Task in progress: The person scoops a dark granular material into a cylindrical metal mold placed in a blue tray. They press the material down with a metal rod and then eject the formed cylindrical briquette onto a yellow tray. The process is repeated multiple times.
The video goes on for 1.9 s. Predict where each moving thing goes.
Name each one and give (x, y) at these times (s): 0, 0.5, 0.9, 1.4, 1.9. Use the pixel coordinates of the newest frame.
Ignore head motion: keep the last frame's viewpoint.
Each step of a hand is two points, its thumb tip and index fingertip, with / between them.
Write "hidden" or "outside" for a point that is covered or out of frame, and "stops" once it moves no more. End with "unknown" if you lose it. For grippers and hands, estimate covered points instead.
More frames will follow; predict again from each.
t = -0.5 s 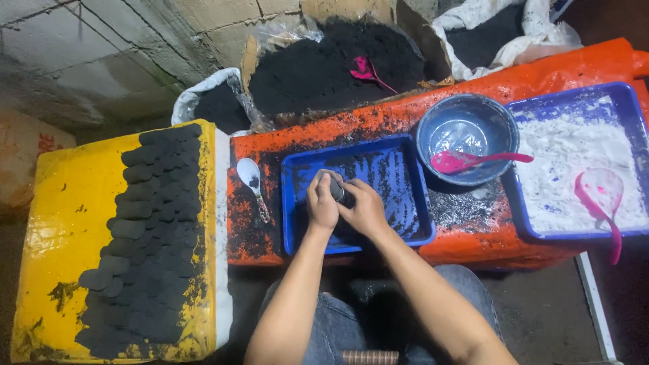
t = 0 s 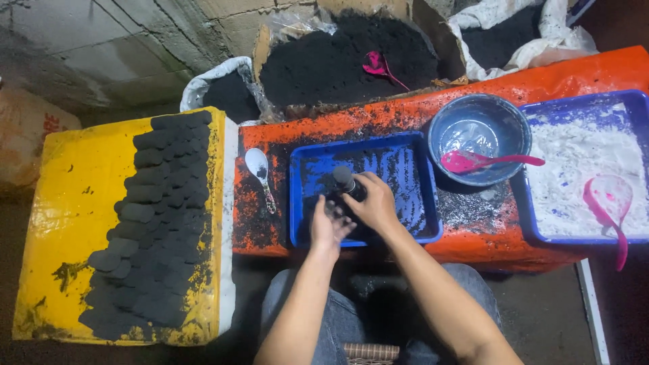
cylindrical metal mold: (350, 185) (350, 189) (358, 212) (356, 221) (354, 225)
left hand: (321, 194)/(335, 205) (341, 179)/(356, 190) (356, 188)/(366, 201) (364, 193)/(367, 203) (348, 191)/(355, 202)
right hand: (344, 196)/(351, 178) (349, 202)/(348, 180) (349, 210)/(364, 205) (358, 255)/(371, 247) (355, 254)/(370, 247)

